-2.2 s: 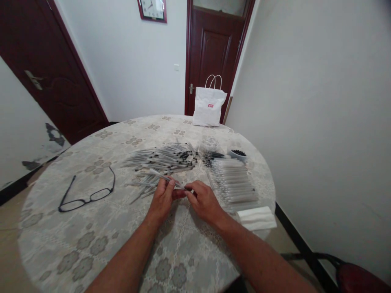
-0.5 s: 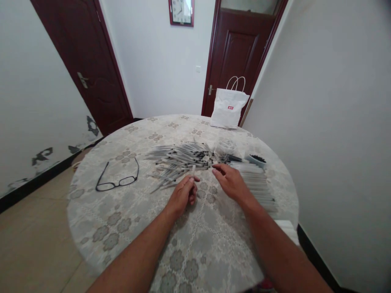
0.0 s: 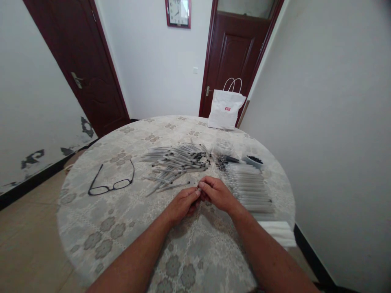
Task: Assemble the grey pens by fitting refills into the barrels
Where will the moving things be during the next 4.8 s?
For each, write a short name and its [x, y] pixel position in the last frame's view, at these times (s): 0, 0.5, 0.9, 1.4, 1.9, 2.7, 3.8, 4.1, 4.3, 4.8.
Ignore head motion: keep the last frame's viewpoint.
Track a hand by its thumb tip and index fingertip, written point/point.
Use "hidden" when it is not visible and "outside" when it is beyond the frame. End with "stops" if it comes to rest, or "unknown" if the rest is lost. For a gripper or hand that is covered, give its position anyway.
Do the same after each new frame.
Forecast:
translucent grey pen barrel: [199, 191] [197, 191] [197, 190] [197, 200] [202, 194] [255, 211] hidden hidden hidden hidden
translucent grey pen barrel: hidden hidden hidden hidden hidden hidden hidden [174, 176] [174, 176] [181, 179]
left hand: [201, 190]/[202, 200] [199, 189]/[200, 200] [197, 189]/[203, 192] [194, 184]/[194, 182] [201, 190]/[198, 185] [175, 177]/[175, 173] [170, 182]/[173, 180] [175, 177]/[177, 174] [175, 180]/[175, 177] [182, 176]/[183, 175]
right hand: [199, 183]/[200, 190] [200, 182]/[200, 189] [206, 183]/[204, 184] [233, 148]/[232, 142] [206, 200]/[203, 198] [270, 213]/[265, 211] [204, 201]/[202, 199] [192, 187]/[189, 177] [191, 189]/[189, 177] [190, 189]/[185, 189]

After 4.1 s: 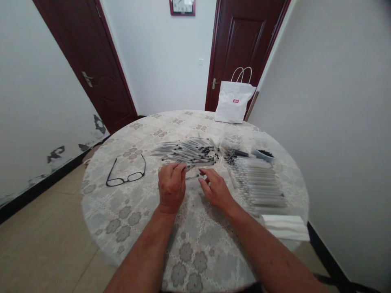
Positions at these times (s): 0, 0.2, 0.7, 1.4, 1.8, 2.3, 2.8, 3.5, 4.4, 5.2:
translucent grey pen barrel: [183, 168] [184, 169] [190, 172] [191, 172] [190, 172] [192, 173] [188, 173] [186, 171] [198, 164] [194, 172]
left hand: [185, 170]/[186, 167] [185, 172]/[185, 170] [192, 169]/[192, 168] [190, 169]/[191, 168] [191, 168]/[192, 166] [193, 170]/[194, 171] [189, 169]/[192, 173] [186, 167]/[182, 161] [186, 166]/[189, 166] [197, 170]/[198, 171]
right hand: [202, 179]/[198, 170] [200, 182]/[198, 170] [200, 181]/[194, 181] [199, 181]/[198, 185] [200, 180]/[198, 186] [199, 180]/[199, 188] [196, 182]/[196, 190] [203, 182]/[197, 180] [220, 162]/[216, 164] [205, 174]/[206, 181]

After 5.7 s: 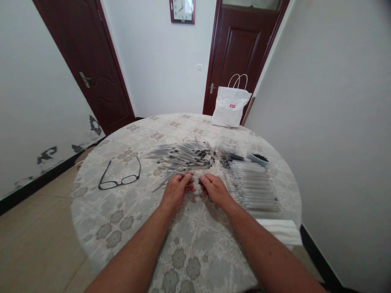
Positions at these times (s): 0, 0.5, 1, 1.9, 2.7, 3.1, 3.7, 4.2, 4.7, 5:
translucent grey pen barrel: [183, 177] [183, 176] [182, 175] [180, 175] [190, 177] [190, 177] [186, 176] [176, 172] [173, 171] [183, 174]
black ink refill: hidden hidden hidden hidden hidden hidden [198, 182] [195, 181] [216, 181] [239, 156]
small black pen tip: hidden [200, 177] [201, 178] [200, 178] [254, 152] hidden hidden hidden hidden hidden
left hand: [192, 174]/[193, 175] [192, 174]/[193, 174] [192, 174]/[193, 174] [189, 172]/[190, 174] [197, 178]/[191, 169] [196, 179]/[180, 162] [195, 176]/[181, 163] [185, 172]/[170, 163] [181, 169]/[178, 165] [190, 175]/[189, 167]
right hand: [201, 177]/[200, 185] [200, 178]/[199, 179] [203, 177]/[201, 173] [199, 181]/[199, 181] [252, 155]/[251, 149] [201, 187]/[196, 182] [203, 186]/[197, 184] [206, 187]/[201, 185] [225, 180]/[226, 183] [250, 157]/[250, 158]

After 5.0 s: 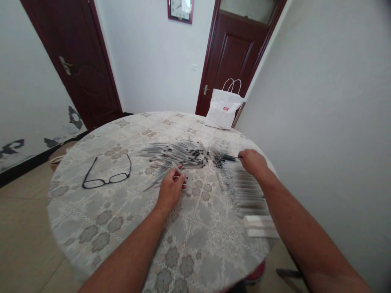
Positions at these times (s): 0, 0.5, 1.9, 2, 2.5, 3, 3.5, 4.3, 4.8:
translucent grey pen barrel: hidden hidden hidden hidden hidden [187, 174] [182, 174] [191, 181] [190, 181]
left hand: [185, 174]/[183, 167] [190, 178]/[188, 171] [174, 184]/[175, 180] [174, 184]/[174, 182] [179, 181]/[178, 180] [189, 178]/[188, 173] [188, 176]/[185, 175] [194, 178]/[194, 179] [190, 174]/[189, 180]
right hand: [242, 158]/[241, 159] [235, 162]/[234, 163] [220, 184]/[218, 183] [218, 184]/[217, 184] [220, 184]/[218, 186] [211, 185]/[211, 187] [205, 181]/[201, 192] [199, 189]/[199, 195] [201, 191]/[197, 195]

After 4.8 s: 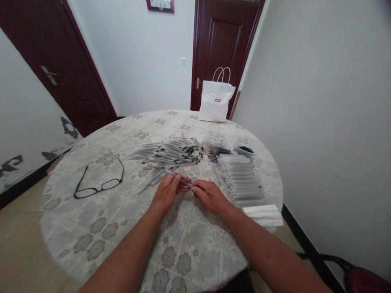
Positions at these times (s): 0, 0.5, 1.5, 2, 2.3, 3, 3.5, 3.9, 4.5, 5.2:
translucent grey pen barrel: [181, 180] [177, 177] [170, 176] [169, 174] [166, 174] [166, 173] [167, 174] [165, 176] [164, 175] [161, 173]
left hand: [180, 174]/[181, 179] [181, 174]/[178, 166] [168, 172]/[178, 169] [175, 171]/[178, 172] [172, 170]/[174, 173] [173, 171]/[175, 172] [173, 171]/[176, 172] [173, 171]/[176, 171] [173, 171]/[176, 171] [167, 168]/[169, 171]
right hand: [193, 189]/[190, 194] [203, 189]/[200, 189] [190, 171]/[193, 181] [191, 172]/[191, 184] [189, 177]/[187, 175] [192, 172]/[190, 181] [190, 174]/[191, 183] [191, 173]/[190, 182] [190, 174]/[190, 181] [187, 179]/[189, 178]

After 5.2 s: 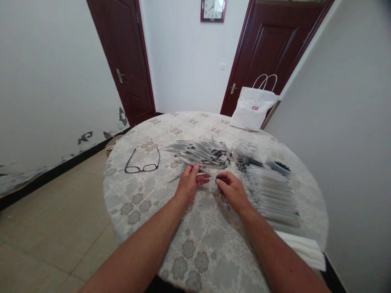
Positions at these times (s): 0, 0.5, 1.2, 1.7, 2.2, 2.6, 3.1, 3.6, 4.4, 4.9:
translucent grey pen barrel: [194, 168] [192, 164] [201, 170] [208, 177] [200, 171] [210, 176] [219, 183] hidden hidden hidden
black ink refill: hidden hidden hidden [216, 187] [235, 188] [256, 160] hidden hidden hidden hidden
small black pen tip: [217, 178] [220, 176] [288, 156] hidden hidden hidden hidden hidden hidden hidden
left hand: [200, 164]/[199, 167] [196, 161]/[193, 164] [204, 167]/[202, 170] [209, 170]/[207, 173] [204, 166]/[202, 171] [216, 179]/[214, 178] [222, 189]/[220, 179] [214, 180]/[214, 178] [191, 175]/[191, 169] [189, 175]/[190, 174]
right hand: [216, 180]/[217, 179] [220, 179]/[218, 179] [285, 158]/[282, 151] [219, 190]/[217, 189] [248, 197]/[243, 195] [271, 162]/[267, 162] [226, 180]/[225, 180] [233, 180]/[233, 177] [241, 183]/[242, 182] [241, 184]/[239, 183]

